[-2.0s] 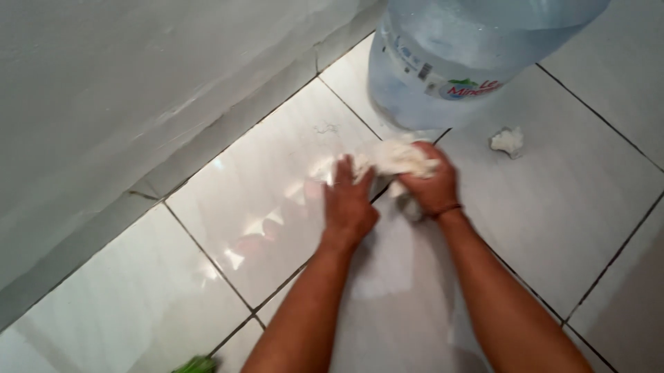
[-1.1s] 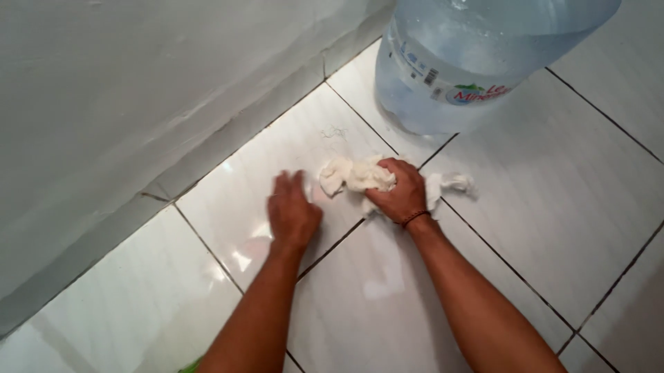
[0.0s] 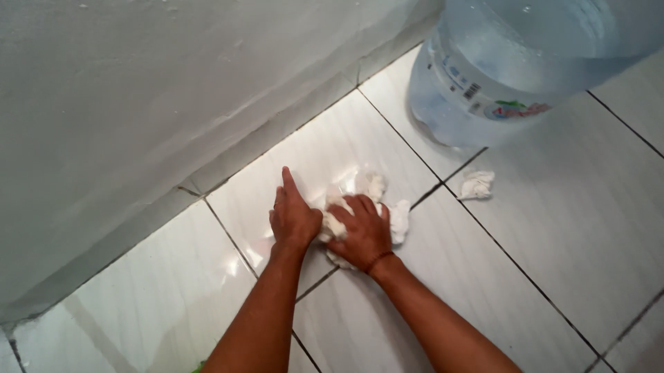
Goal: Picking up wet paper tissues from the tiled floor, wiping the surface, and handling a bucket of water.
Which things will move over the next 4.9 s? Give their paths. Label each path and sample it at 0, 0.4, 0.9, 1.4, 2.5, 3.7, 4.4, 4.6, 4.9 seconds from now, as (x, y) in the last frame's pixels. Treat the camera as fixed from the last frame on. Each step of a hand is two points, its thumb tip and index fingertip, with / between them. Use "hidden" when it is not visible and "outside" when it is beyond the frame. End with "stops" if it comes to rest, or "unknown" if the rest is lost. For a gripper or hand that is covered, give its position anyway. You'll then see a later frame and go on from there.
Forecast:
large wad of wet white tissues with a green patch: (358, 212) (398, 194) (403, 223) (391, 184) (518, 182) (375, 183) (380, 170) (343, 172) (360, 230)
left hand: (314, 215)/(280, 169) (314, 221)/(291, 180) (312, 220)/(297, 178) (312, 220)/(301, 178) (331, 235)/(333, 185) (348, 235)/(331, 186) (338, 234)/(311, 186) (324, 221)/(290, 182) (302, 209)/(275, 194)
right hand: (326, 244)/(330, 209) (386, 207)/(392, 177) (388, 250)/(394, 207) (376, 192)/(389, 167) (517, 171)/(508, 164) (369, 204)/(378, 176) (364, 180)/(379, 152) (319, 184)/(331, 154) (352, 253)/(351, 219)

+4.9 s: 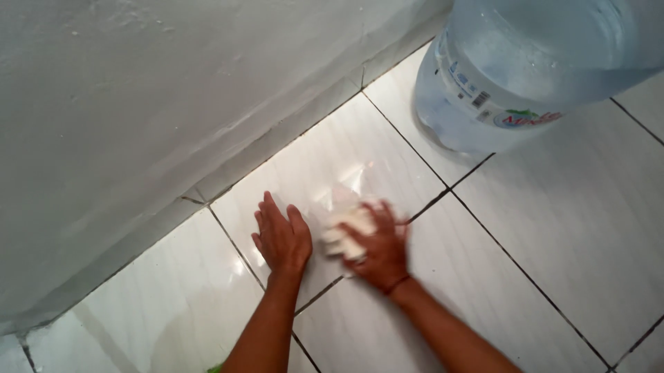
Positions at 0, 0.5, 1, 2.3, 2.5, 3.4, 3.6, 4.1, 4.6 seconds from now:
large wad of wet white tissues with a green patch: (353, 230) (332, 142) (362, 225) (497, 141) (483, 126) (502, 140) (548, 157) (542, 160) (470, 157)
left hand: (292, 208)/(264, 192) (308, 210)/(277, 193) (342, 221)/(310, 204) (460, 216)/(451, 164) (464, 224)/(444, 165) (476, 215)/(472, 160) (481, 220)/(479, 171) (482, 205)/(465, 155) (488, 163)/(435, 156)
right hand: (344, 254)/(343, 219) (315, 160)/(320, 134) (350, 270)/(341, 228) (472, 152)/(490, 126) (456, 136)/(475, 111) (491, 171)/(508, 121) (562, 182)/(570, 128) (572, 200)/(559, 145) (460, 190)/(465, 165)

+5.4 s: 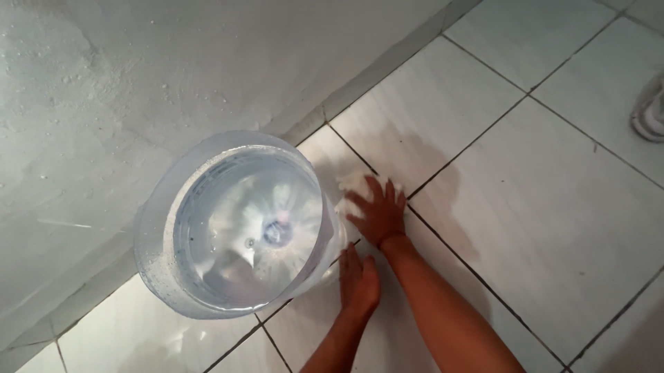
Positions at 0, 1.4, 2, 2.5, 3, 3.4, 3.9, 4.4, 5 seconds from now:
large wad of wet white tissues with a green patch: (363, 194) (351, 183) (408, 160) (388, 127) (318, 161) (350, 178) (397, 221) (406, 259) (398, 272)
left hand: (367, 257)/(351, 245) (376, 265)/(359, 229) (375, 263)/(362, 221) (386, 272)/(370, 226) (389, 263)/(372, 233) (393, 262)/(373, 231) (364, 305)/(366, 273) (369, 318)/(366, 285) (390, 324)/(392, 273)
right hand: (350, 217)/(349, 194) (336, 210)/(336, 197) (386, 177)/(394, 164) (365, 140)/(372, 126) (297, 187)/(290, 184) (327, 203)/(320, 193) (367, 238)/(367, 219) (414, 255)/(411, 223) (377, 195)/(381, 181)

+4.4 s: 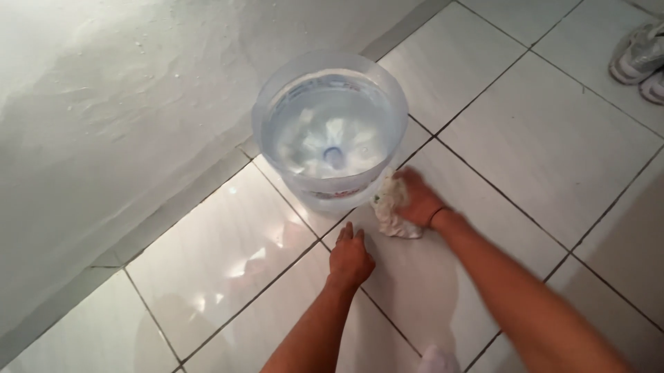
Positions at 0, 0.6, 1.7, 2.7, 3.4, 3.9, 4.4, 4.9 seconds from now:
large wad of wet white tissues with a green patch: (394, 205) (387, 217) (379, 220) (402, 227) hidden hidden hidden hidden
left hand: (362, 257)/(360, 232) (381, 260)/(382, 218) (331, 273)/(328, 231) (350, 256)/(352, 256) unknown
right hand: (401, 201)/(398, 174) (368, 156)/(371, 144) (352, 221)/(373, 194) (350, 232)/(363, 217) unknown

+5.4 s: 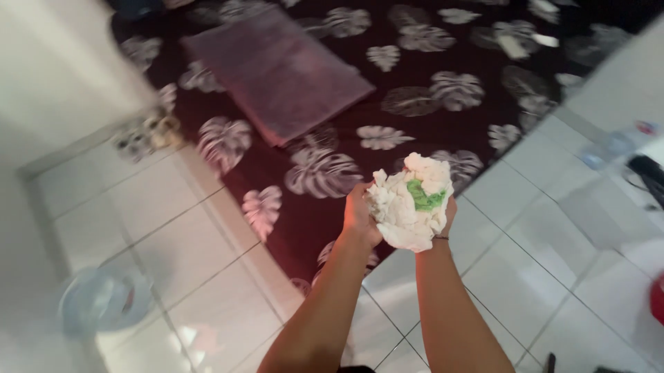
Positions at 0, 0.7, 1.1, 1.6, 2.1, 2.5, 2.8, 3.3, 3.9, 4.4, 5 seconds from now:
large wad of wet white tissues with a green patch: (412, 202) (585, 226) outside outside outside outside outside outside outside outside outside
left hand: (370, 183)/(389, 182) (547, 190)/(567, 195) outside outside outside outside outside outside outside outside outside
right hand: (435, 183)/(413, 173) (661, 221)/(629, 194) outside outside outside outside outside outside outside outside outside

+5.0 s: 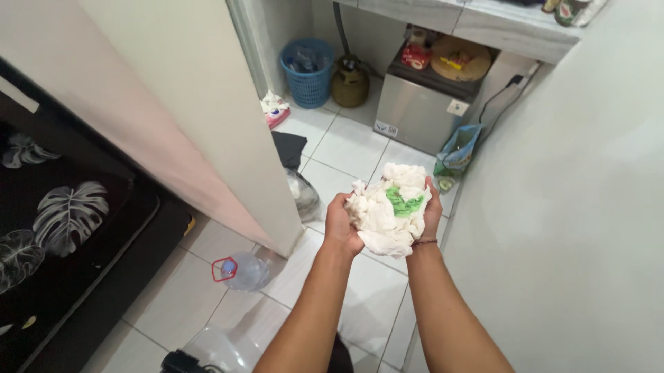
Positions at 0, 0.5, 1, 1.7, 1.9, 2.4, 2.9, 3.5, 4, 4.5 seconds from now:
large wad of wet white tissues with a green patch: (389, 209) (380, 102) (358, 24) outside outside outside outside outside outside outside
left hand: (352, 193)/(371, 186) (348, 94)/(366, 89) (333, 22)/(347, 20) outside outside outside outside outside outside outside
right hand: (429, 178)/(399, 168) (410, 70)/(386, 66) outside outside outside outside outside outside outside outside

